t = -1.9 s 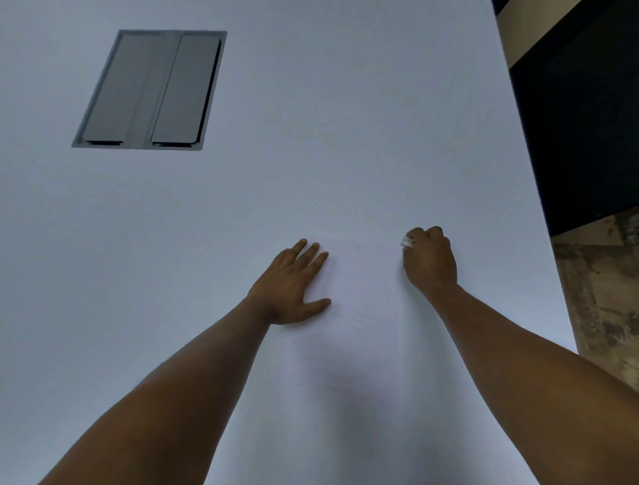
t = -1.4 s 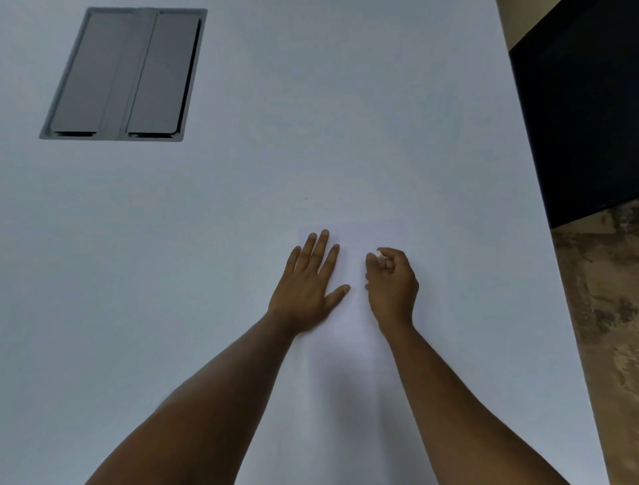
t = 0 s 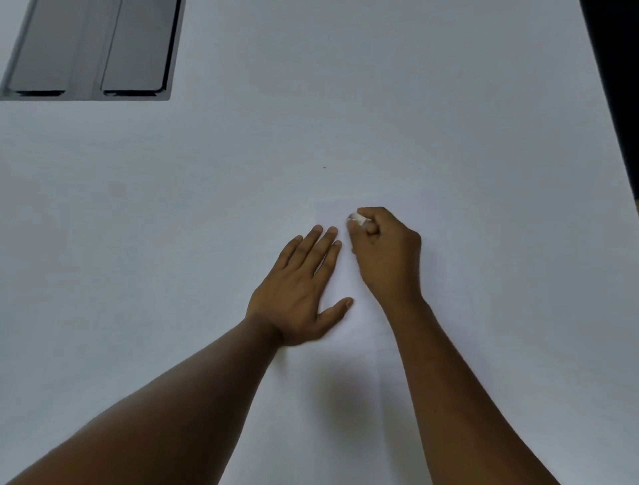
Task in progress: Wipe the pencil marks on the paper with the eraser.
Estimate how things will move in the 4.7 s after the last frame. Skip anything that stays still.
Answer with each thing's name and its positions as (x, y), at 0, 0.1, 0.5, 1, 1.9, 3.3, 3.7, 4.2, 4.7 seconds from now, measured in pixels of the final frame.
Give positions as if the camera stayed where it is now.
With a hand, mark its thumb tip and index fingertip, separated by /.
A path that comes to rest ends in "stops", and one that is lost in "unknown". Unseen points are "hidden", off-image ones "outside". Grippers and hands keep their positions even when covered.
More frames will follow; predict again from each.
small white eraser: (357, 219) (343, 215) (331, 219) (330, 221) (348, 216) (350, 214) (390, 206) (416, 206) (390, 209)
left hand: (346, 293)/(335, 237) (346, 292)/(333, 235) (349, 295)/(338, 245) (350, 295)/(338, 244) (348, 295)/(338, 246) (332, 262)/(318, 198) stops
right hand: (356, 218)/(359, 211) (343, 214)/(346, 206) (329, 215)/(330, 208) (330, 217)/(328, 214) (348, 212)/(347, 211) (347, 214)/(352, 210) (388, 204)/(391, 206) (414, 207)/(415, 209) (388, 210)/(389, 209)

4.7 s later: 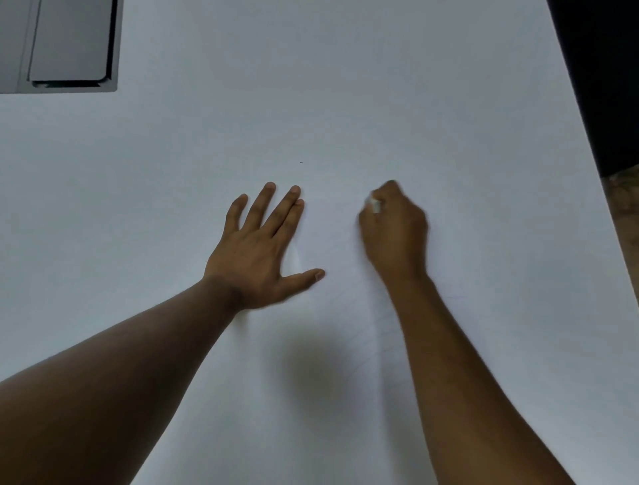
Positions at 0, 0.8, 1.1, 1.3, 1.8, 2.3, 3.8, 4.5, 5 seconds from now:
small white eraser: (374, 204) (371, 205) (346, 225) (388, 213) (340, 224) (347, 219) (317, 214) (323, 223) (418, 217)
right hand: (373, 205)/(373, 204) (369, 204)/(370, 206) (345, 222)/(346, 223) (388, 210)/(386, 211) (340, 219)/(338, 223) (349, 217)/(347, 220) (321, 212)/(319, 206) (322, 222)/(320, 214) (414, 216)/(412, 218)

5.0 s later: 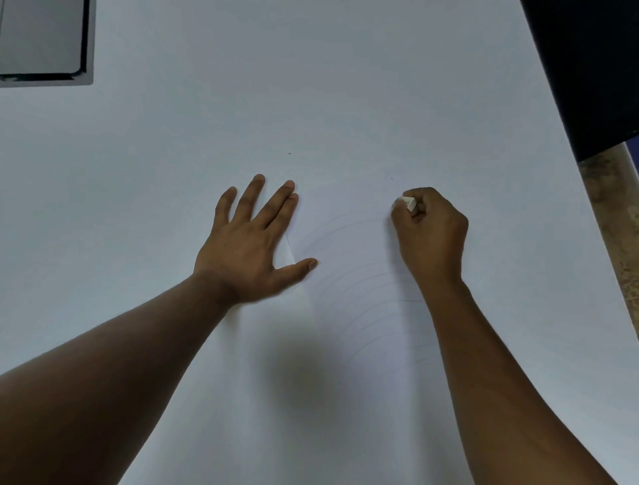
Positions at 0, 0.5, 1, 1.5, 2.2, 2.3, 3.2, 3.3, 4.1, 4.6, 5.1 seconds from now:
small white eraser: (408, 203) (354, 217) (372, 209) (374, 217) (306, 245) (307, 242) (340, 224) (312, 239) (372, 215) (385, 217) (384, 222)
left hand: (312, 255)/(291, 192) (313, 260)/(298, 192) (315, 261)/(295, 193) (315, 260)/(295, 193) (315, 267)/(296, 195) (314, 266)/(296, 194) (315, 268)/(303, 198) stops
right hand: (405, 202)/(403, 205) (354, 216)/(352, 211) (374, 217)/(371, 212) (378, 222)/(372, 223) (305, 245)/(300, 241) (306, 243)/(303, 239) (339, 222)/(337, 227) (312, 237)/(312, 236) (375, 218)/(371, 221) (387, 221)/(384, 221) (387, 224)/(384, 220)

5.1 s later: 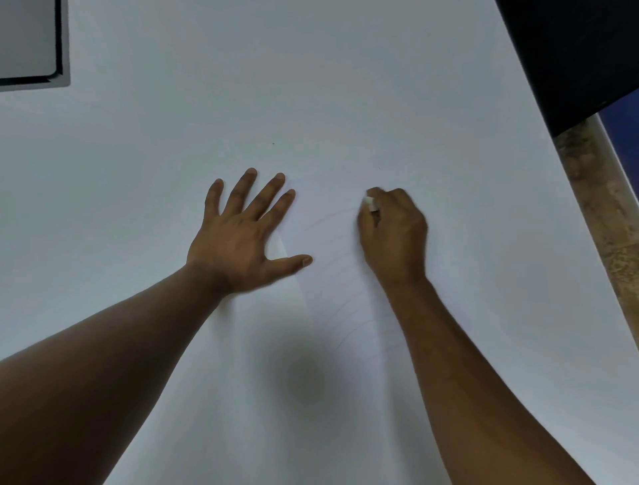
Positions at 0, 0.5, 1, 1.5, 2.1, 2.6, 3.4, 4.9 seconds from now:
small white eraser: (369, 204) (350, 204) (376, 203) (347, 212) (356, 209) (358, 205) (337, 216) (324, 214)
left hand: (308, 252)/(289, 186) (307, 251)/(288, 186) (307, 251)/(288, 185) (306, 251)/(287, 185) (307, 251)/(288, 184) (336, 254)/(310, 185) (336, 253)/(308, 187) (335, 253)/(303, 186)
right hand: (373, 206)/(370, 202) (353, 202)/(350, 205) (378, 201)/(373, 210) (347, 210)/(344, 213) (355, 209)/(350, 215) (355, 206)/(354, 201) (332, 212)/(340, 211) (321, 209)/(320, 198)

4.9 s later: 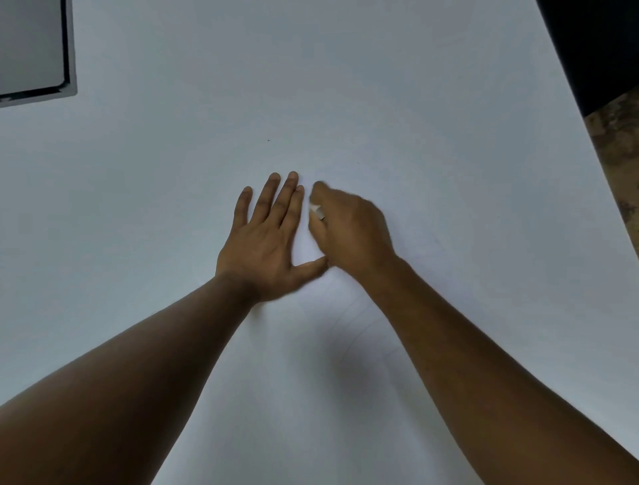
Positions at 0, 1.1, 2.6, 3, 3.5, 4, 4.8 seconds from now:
small white eraser: (318, 212) (401, 192) (405, 203) (382, 211) (296, 262) (295, 259) (352, 226)
white paper sheet with pencil marks: (374, 246) (377, 253) (379, 274) (362, 274) (360, 268) (356, 267) (353, 266)
left hand: (329, 252)/(297, 184) (327, 248)/(298, 183) (314, 226)/(314, 209) (297, 276)/(270, 212) (302, 288)/(275, 215) stops
right hand: (314, 208)/(314, 196) (401, 196)/(392, 194) (407, 209)/(401, 201) (377, 218)/(375, 209) (294, 259)/(299, 259) (290, 258)/(295, 255) (350, 222)/(357, 220)

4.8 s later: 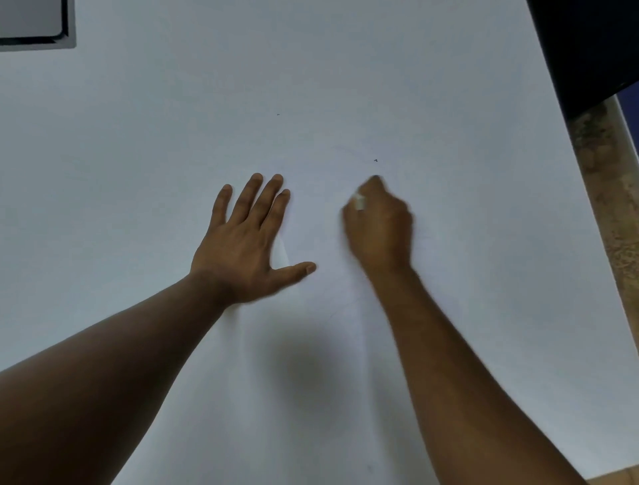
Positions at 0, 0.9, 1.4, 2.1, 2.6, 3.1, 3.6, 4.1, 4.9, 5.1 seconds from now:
small white eraser: (358, 202) (372, 196) (301, 220) (366, 180) (375, 175) (371, 175) (413, 187) (392, 205) (338, 213) (335, 203)
left hand: (312, 258)/(283, 186) (305, 247)/(280, 183) (304, 249)/(286, 189) (306, 250)/(283, 188) (306, 249)/(283, 188) (306, 250)/(283, 189) (306, 250)/(283, 189) (305, 250)/(282, 190) (309, 260)/(291, 190) (309, 262)/(291, 191)
right hand: (357, 198)/(363, 197) (364, 194)/(370, 190) (305, 220)/(303, 214) (369, 185)/(367, 188) (377, 181)/(375, 185) (373, 180)/(372, 184) (409, 192)/(409, 195) (393, 214)/(390, 216) (332, 210)/(333, 209) (331, 200)/(331, 201)

